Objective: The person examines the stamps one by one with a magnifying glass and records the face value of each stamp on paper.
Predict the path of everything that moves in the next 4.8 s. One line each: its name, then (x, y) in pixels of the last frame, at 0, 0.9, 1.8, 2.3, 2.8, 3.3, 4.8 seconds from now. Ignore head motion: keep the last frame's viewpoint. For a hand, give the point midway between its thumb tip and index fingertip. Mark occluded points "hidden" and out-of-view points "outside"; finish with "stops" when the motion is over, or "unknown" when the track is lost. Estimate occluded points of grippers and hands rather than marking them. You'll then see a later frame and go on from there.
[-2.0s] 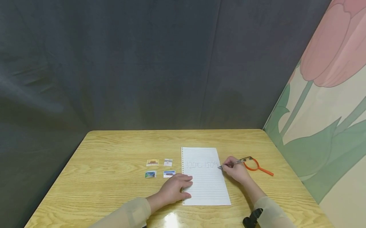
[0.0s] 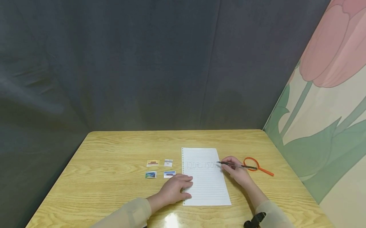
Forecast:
black pen: (237, 165) (239, 171) (247, 178) (249, 180) (249, 180) (246, 177) (238, 176)
right hand: (226, 164) (232, 161) (240, 169) (243, 174) (244, 173) (242, 169) (243, 162)

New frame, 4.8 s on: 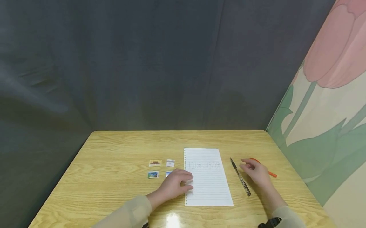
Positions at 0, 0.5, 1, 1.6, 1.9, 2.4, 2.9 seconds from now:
left hand: (197, 182) (179, 166) (162, 160) (158, 159) stops
right hand: (245, 163) (256, 163) (266, 166) (270, 169) stops

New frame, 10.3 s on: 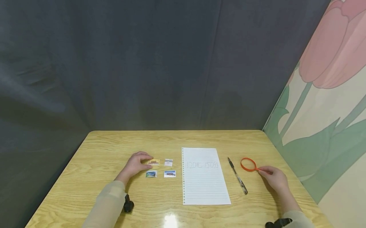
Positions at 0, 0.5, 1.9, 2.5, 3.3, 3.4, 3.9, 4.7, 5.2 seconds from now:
black pen: (237, 175) (237, 175) (237, 175) (236, 175) (236, 172) (236, 172) (229, 170) (225, 167) (222, 161)
left hand: (156, 162) (156, 162) (156, 162) (156, 162) (158, 160) (160, 159) (183, 172) (194, 186) (192, 190)
right hand: (264, 171) (260, 166) (236, 166) (235, 167) (235, 161) (235, 160) (230, 160) (221, 159) (213, 159)

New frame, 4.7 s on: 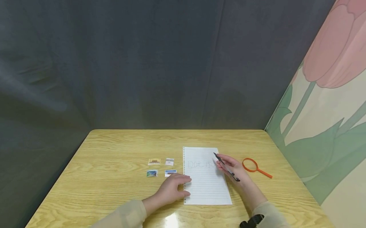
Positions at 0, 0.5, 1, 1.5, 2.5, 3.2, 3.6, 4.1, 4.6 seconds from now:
black pen: (226, 167) (223, 161) (213, 165) (209, 167) (206, 167) (206, 167) (205, 171) stops
left hand: (195, 186) (193, 190) (193, 191) stops
right hand: (222, 159) (214, 159) (204, 165) (200, 169) (199, 172) (199, 171) (199, 176) stops

